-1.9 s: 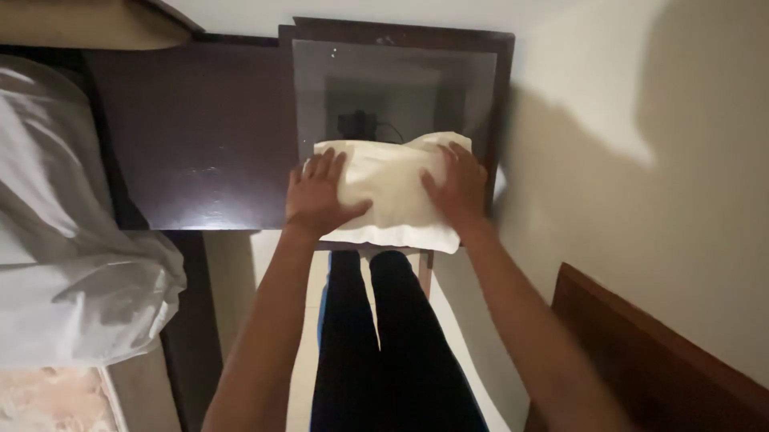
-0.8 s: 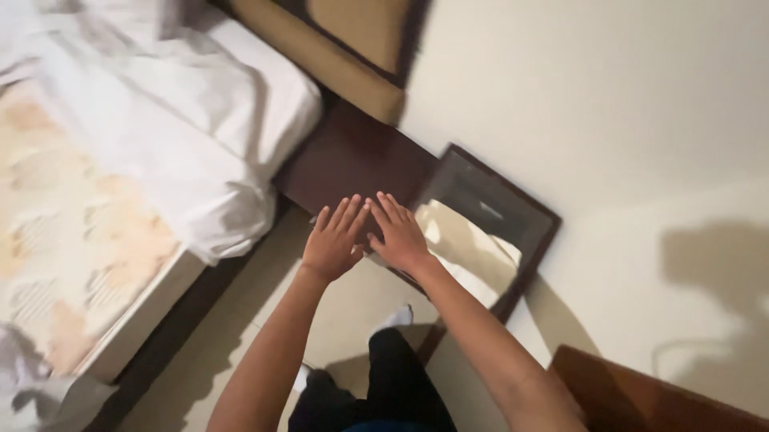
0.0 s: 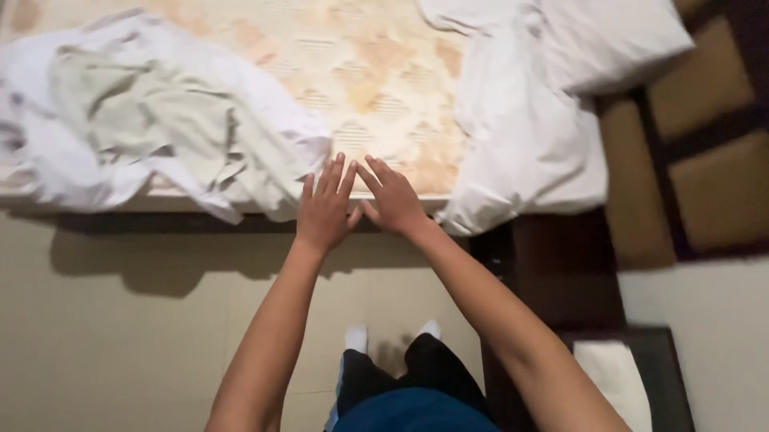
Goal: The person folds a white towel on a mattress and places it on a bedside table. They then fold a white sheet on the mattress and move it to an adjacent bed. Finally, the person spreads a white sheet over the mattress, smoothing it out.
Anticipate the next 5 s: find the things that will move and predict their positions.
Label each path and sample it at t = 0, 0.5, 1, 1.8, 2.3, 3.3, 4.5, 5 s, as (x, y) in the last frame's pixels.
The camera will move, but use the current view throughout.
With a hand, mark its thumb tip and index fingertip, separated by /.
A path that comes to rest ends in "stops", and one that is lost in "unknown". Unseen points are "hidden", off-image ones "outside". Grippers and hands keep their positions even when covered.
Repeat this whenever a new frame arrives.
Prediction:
pale greenish-white towel: (174, 124) (174, 124) (174, 124) (174, 124) (174, 124) (150, 87) (126, 57) (113, 39)
left hand: (358, 208)/(354, 162) (278, 171)/(253, 124) (248, 115)/(225, 74) (244, 119)/(229, 99) (206, 117)/(201, 113) (191, 119)/(175, 97) (185, 44)/(181, 38) (182, 57)/(173, 33)
right hand: (364, 204)/(358, 163) (278, 156)/(260, 115) (259, 101)/(237, 64) (256, 136)/(253, 111) (216, 126)/(214, 101) (207, 123)/(199, 114) (239, 63)/(228, 48) (198, 42)/(183, 22)

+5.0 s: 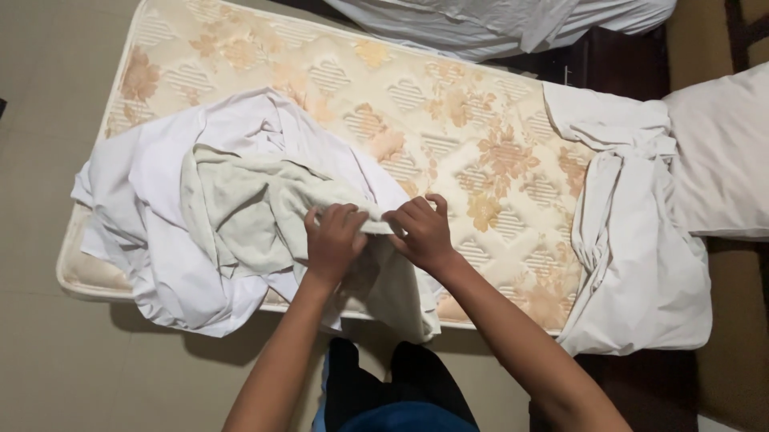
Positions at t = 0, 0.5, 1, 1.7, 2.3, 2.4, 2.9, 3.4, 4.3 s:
pale greenish-white towel: (300, 222) (321, 223) (310, 227) (319, 221) (320, 221) (319, 223) (319, 221) (321, 232) (331, 239)
left hand: (365, 238)/(363, 215) (290, 205)/(290, 193) (418, 250)/(413, 218) (411, 189)/(403, 191) (403, 216)/(399, 200) (406, 227)/(408, 211) (414, 220)/(419, 210) (419, 183)/(413, 184) (372, 198)/(370, 167)
right hand: (393, 234)/(387, 219) (446, 215)/(439, 199) (426, 231)/(420, 218) (437, 225)/(442, 207) (442, 219)/(440, 208) (441, 221)/(439, 210) (442, 223)/(437, 210) (427, 232)/(442, 204) (449, 201)/(449, 194)

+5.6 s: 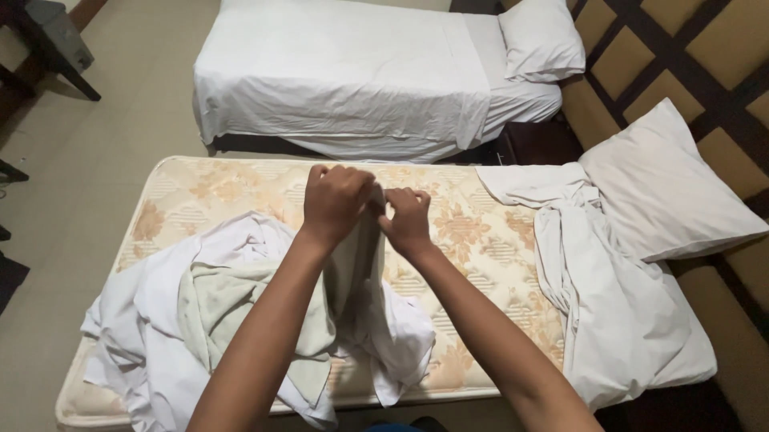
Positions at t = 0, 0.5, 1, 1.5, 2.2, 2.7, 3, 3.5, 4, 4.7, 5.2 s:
pale greenish-white towel: (330, 288) (328, 286) (328, 302) (311, 288) (298, 299) (277, 314) (268, 317) (299, 320) (283, 314) (265, 313) (266, 310)
left hand: (370, 185)/(370, 184) (346, 194)/(342, 191) (370, 228)/(367, 225) (284, 173)/(280, 174) (262, 201)/(258, 201) (333, 266)/(329, 262) (335, 268)/(332, 262) (338, 232)/(335, 227) (363, 243)/(361, 234) (350, 251)/(351, 243) (334, 258)/(335, 248)
right hand: (380, 215)/(382, 200) (410, 231)/(413, 227) (388, 231)/(389, 224) (385, 275)/(390, 268) (398, 286)/(399, 282) (364, 265)/(361, 256) (351, 272)/(345, 260) (349, 266)/(347, 260) (373, 245)/(373, 237) (363, 262)/(359, 248) (360, 240)/(359, 239)

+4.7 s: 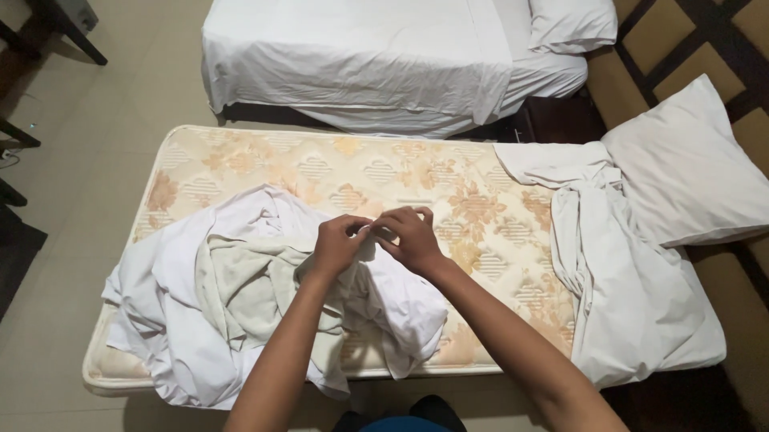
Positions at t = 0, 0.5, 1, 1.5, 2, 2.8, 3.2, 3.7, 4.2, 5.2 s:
pale greenish-white towel: (282, 288) (283, 285) (277, 289) (283, 285) (292, 286) (307, 278) (334, 273) (340, 271) (319, 289) (276, 294)
left hand: (368, 228)/(369, 220) (351, 235)/(352, 225) (361, 251)/(348, 234) (368, 236)/(368, 229) (363, 243)/(357, 232) (322, 265)/(329, 256) (275, 251)/(279, 245) (250, 244)/(245, 243) (331, 255)/(322, 255) (343, 283)/(336, 265)
right hand: (381, 240)/(378, 225) (378, 218)/(377, 217) (372, 211)/(371, 209) (383, 248)/(381, 226) (402, 251)/(397, 247) (390, 273)/(392, 271) (457, 272)/(448, 272) (507, 237)/(496, 236) (408, 234)/(404, 234) (349, 273)/(345, 272)

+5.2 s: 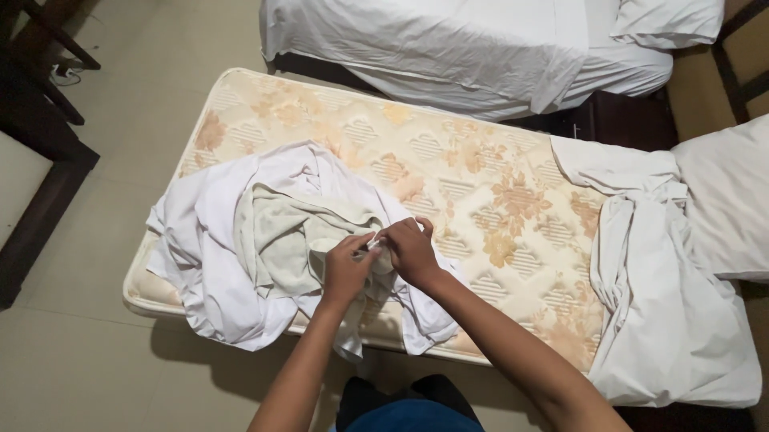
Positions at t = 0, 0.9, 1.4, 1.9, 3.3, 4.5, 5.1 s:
pale greenish-white towel: (310, 250) (311, 250) (336, 258) (359, 243) outside outside outside
left hand: (378, 250)/(374, 231) (341, 255)/(348, 243) (325, 240)/(334, 227) (337, 186)/(347, 171) outside outside outside
right hand: (385, 241)/(381, 240) (354, 253)/(342, 239) (395, 225)/(390, 210) (447, 212)/(447, 200) outside outside outside

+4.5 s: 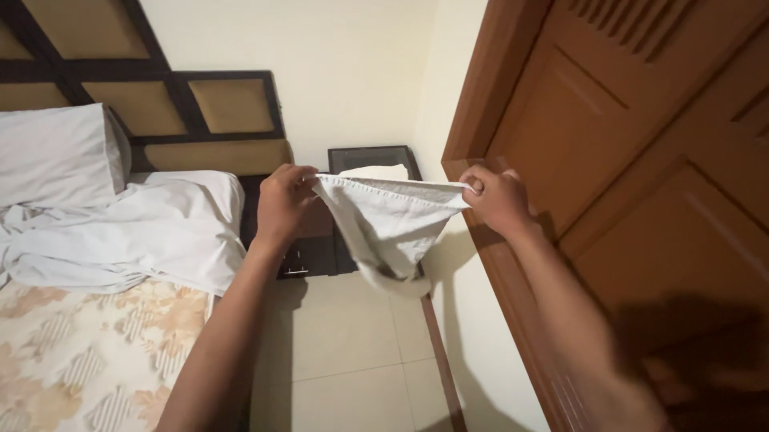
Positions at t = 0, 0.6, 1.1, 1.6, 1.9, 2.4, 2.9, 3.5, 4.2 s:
pale greenish-white towel: (390, 228) (312, 299) (246, 357) (257, 334) (236, 338) (100, 363) (64, 352) (101, 351) (133, 365)
left hand: (316, 186)/(316, 172) (226, 223)/(228, 213) (135, 300)/(138, 289) (124, 307)/(126, 295) (101, 355)/(102, 343) outside outside (16, 413)/(14, 414) (119, 418)/(109, 413)
right hand: (468, 187)/(468, 179) (389, 231)/(378, 228) (329, 315)/(326, 309) (308, 235)/(305, 223) (272, 228)/(272, 225) (110, 239)/(112, 237) (68, 262)/(69, 260) (88, 296)/(87, 297) (155, 312)/(148, 314)

